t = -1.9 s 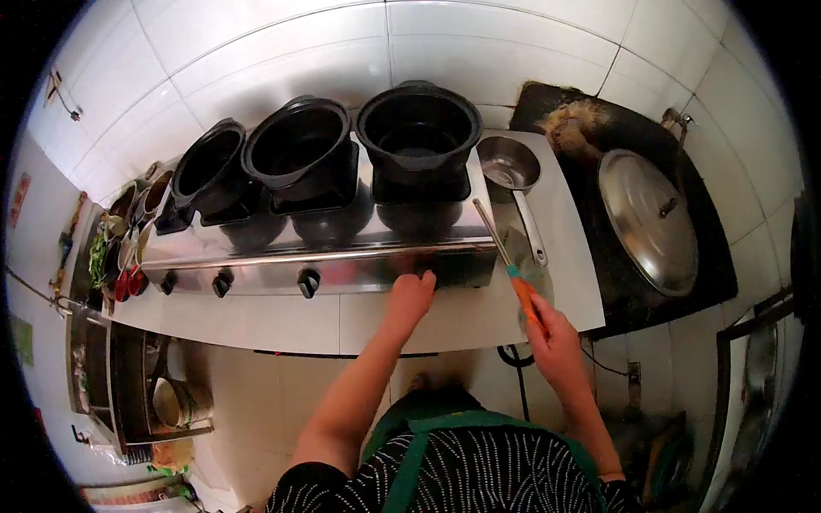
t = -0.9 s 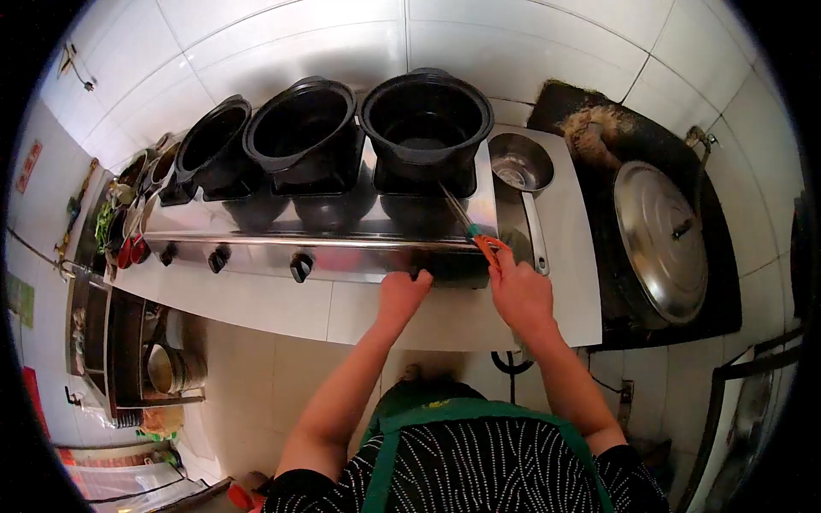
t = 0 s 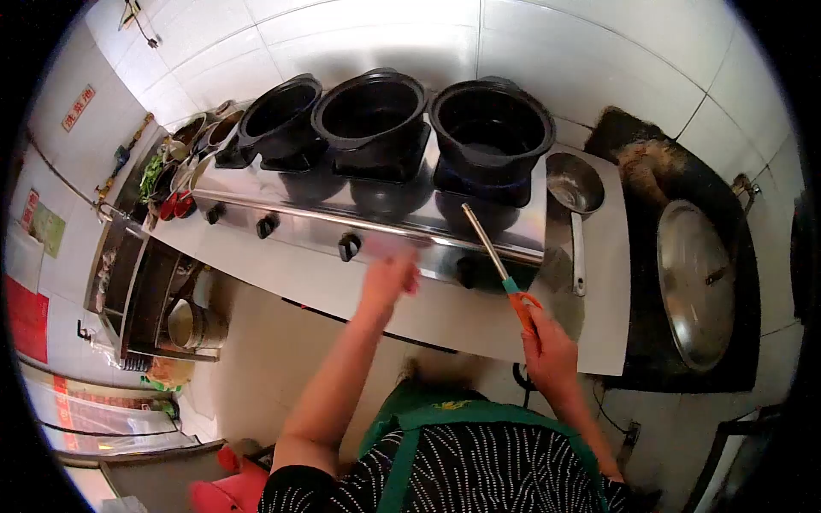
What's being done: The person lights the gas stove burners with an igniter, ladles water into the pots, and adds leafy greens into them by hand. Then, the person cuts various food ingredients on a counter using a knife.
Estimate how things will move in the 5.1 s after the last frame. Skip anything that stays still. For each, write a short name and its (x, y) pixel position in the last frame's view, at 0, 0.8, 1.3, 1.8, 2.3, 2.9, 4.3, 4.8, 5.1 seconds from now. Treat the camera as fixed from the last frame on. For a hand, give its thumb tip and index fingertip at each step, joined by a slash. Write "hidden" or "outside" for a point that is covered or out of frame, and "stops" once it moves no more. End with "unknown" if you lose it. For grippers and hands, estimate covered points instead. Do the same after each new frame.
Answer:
orange-handled gas igniter: (511, 286) (413, 251) (425, 262) (426, 260) (428, 268) (407, 252) (317, 256) (310, 255) (311, 253)
left hand: (410, 248)/(415, 267) (337, 130)/(355, 134) (336, 129)/(352, 132) (335, 130)/(351, 133) (336, 249)/(325, 245) (342, 243)/(345, 257) (243, 115)/(248, 126) (250, 122)/(254, 129) (249, 121)/(253, 128)
right hand: (528, 332)/(533, 308) (399, 302)/(416, 278) (415, 313)/(435, 292) (419, 309)/(433, 289) (424, 317)/(439, 296) (416, 298)/(425, 275) (302, 296)/(320, 284) (296, 294)/(312, 283) (298, 291)/(314, 280)

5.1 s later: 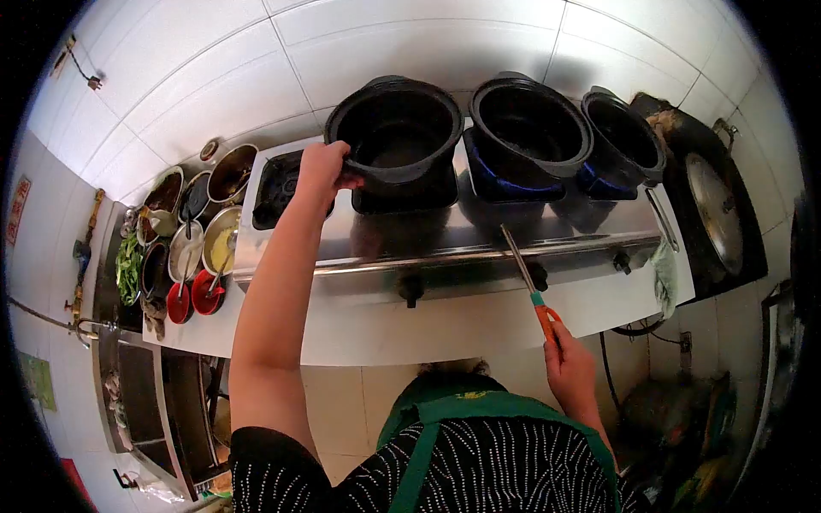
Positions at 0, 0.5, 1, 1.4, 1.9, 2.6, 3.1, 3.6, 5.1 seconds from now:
orange-handled gas igniter: (536, 299) (509, 291) (487, 268) (472, 254) (499, 326) (665, 380) (670, 357) (765, 357) (778, 345)
long-handled steel ladle: (659, 213) (659, 213) (659, 213) (659, 213) (659, 213) (659, 213) (659, 213) (659, 213) (766, 185)
left hand: (347, 146)/(350, 156) (417, 306)/(399, 319) (409, 288)/(425, 304) (415, 290)/(415, 307) (419, 299)/(420, 315) (607, 374)/(606, 368) (645, 374)/(641, 369) (682, 376)/(681, 371) (707, 277)/(707, 272)
right hand: (549, 343)/(554, 324) (530, 335)/(535, 313) (512, 311)/(516, 288) (500, 297)/(503, 272) (527, 364)/(528, 341) (660, 406)/(671, 388) (673, 378)/(681, 367) (762, 379)/(766, 369) (738, 225)/(732, 219)

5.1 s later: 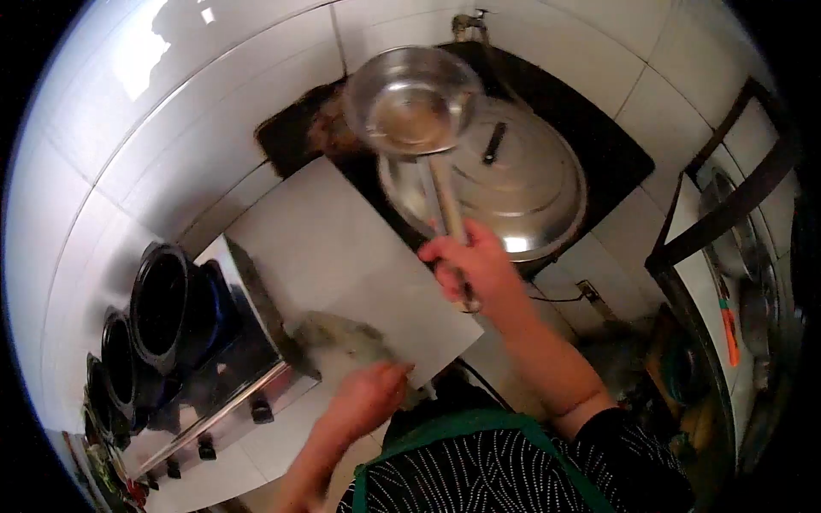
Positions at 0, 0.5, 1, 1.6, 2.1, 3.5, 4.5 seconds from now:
long-handled steel ladle: (414, 109) (656, 161) (635, 162) (558, 158) (537, 197) (428, 107) (128, 284)
large round metal lid: (500, 173) (490, 176) (434, 196) (389, 219) (384, 235) (371, 285) (359, 284)
left hand: (403, 384)/(409, 369) (506, 131)/(501, 122) (420, 138)/(415, 138) (343, 172)/(342, 156) (362, 192)/(369, 174) (380, 244)/(380, 240) (372, 246)/(372, 238)
right hand: (439, 249)/(434, 232) (632, 261)/(627, 245) (620, 261)/(621, 263) (579, 239)/(579, 220) (564, 239)/(563, 241) (628, 179)/(591, 172) (180, 228)/(194, 245)

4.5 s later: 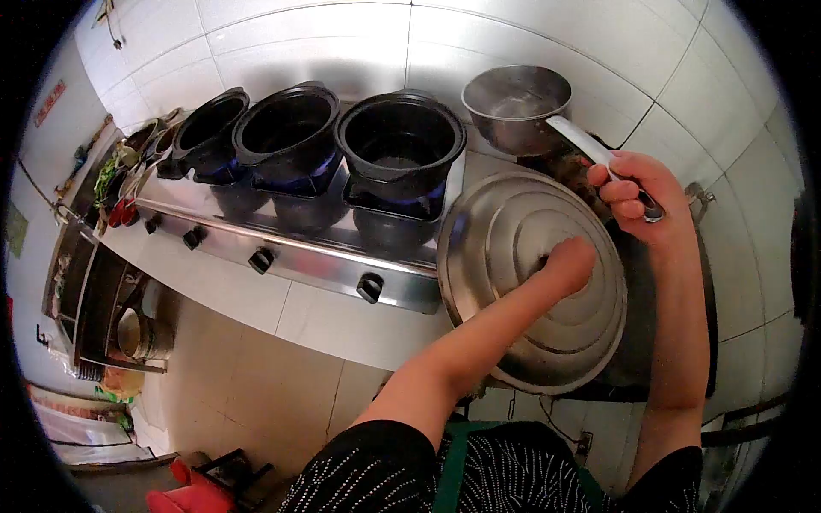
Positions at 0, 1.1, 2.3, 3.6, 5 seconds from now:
long-handled steel ladle: (518, 110) (493, 83) (478, 54) (711, 280) (700, 278)
left hand: (578, 267)/(580, 263) (581, 264)/(583, 258) (584, 266)/(583, 258) (580, 261)/(587, 247) (582, 268)/(589, 254)
right hand: (617, 156)/(603, 168) (584, 144)/(573, 145) (553, 148)/(538, 143) (694, 338)/(692, 334) (706, 362)/(700, 351)

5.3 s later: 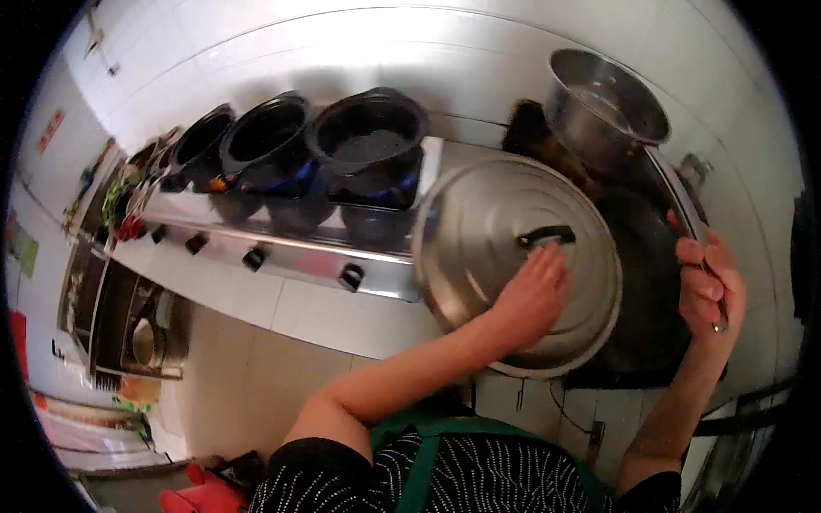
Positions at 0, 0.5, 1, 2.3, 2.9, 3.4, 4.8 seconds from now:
long-handled steel ladle: (605, 113) (265, 85) (256, 78) (330, 28) (708, 252) (659, 282) (185, 94)
left hand: (546, 296)/(560, 267) (460, 345)/(477, 318) (429, 338)/(446, 316) (453, 340)/(467, 325) (519, 318)/(543, 310) (540, 323)/(562, 316) (237, 299)/(243, 278)
right hand: (708, 241)/(683, 210) (354, 56)/(345, 77) (314, 65)/(318, 73) (421, 37)/(401, 50) (693, 317)/(692, 313) (649, 331)/(650, 329) (218, 64)/(217, 83)

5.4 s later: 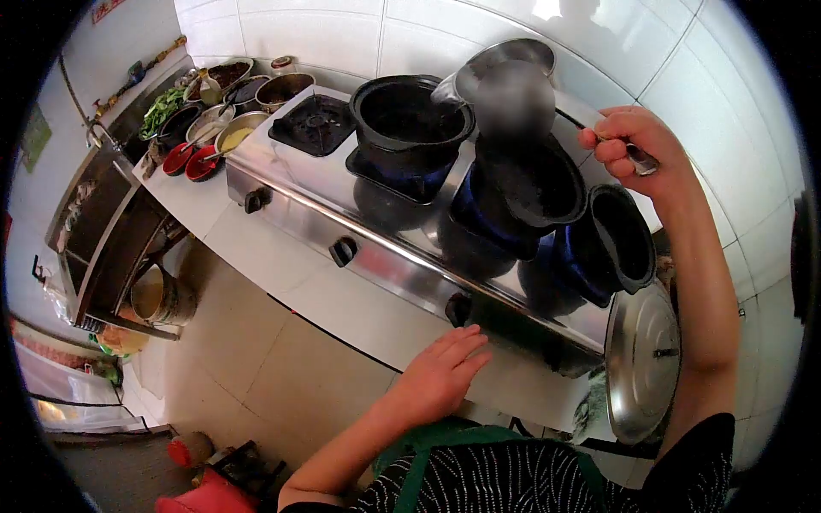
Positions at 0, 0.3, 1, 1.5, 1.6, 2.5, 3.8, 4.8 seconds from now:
long-handled steel ladle: (507, 85) (498, 77) (470, 33) (767, 174) (775, 219) (686, 388) (719, 249) (665, 179)
left hand: (462, 373)/(488, 353) (462, 369)/(486, 348) (480, 372)/(505, 354) (548, 400)/(572, 388) (564, 407)/(585, 396) (628, 431)/(639, 420) (594, 410)/(614, 399) (548, 396)/(572, 383)
right hand: (603, 123)/(599, 133) (584, 124)/(586, 131) (547, 124)/(541, 110) (764, 271)/(757, 256) (765, 310)/(759, 303) (683, 414)/(685, 415) (738, 328)/(730, 310) (713, 269)/(699, 252)

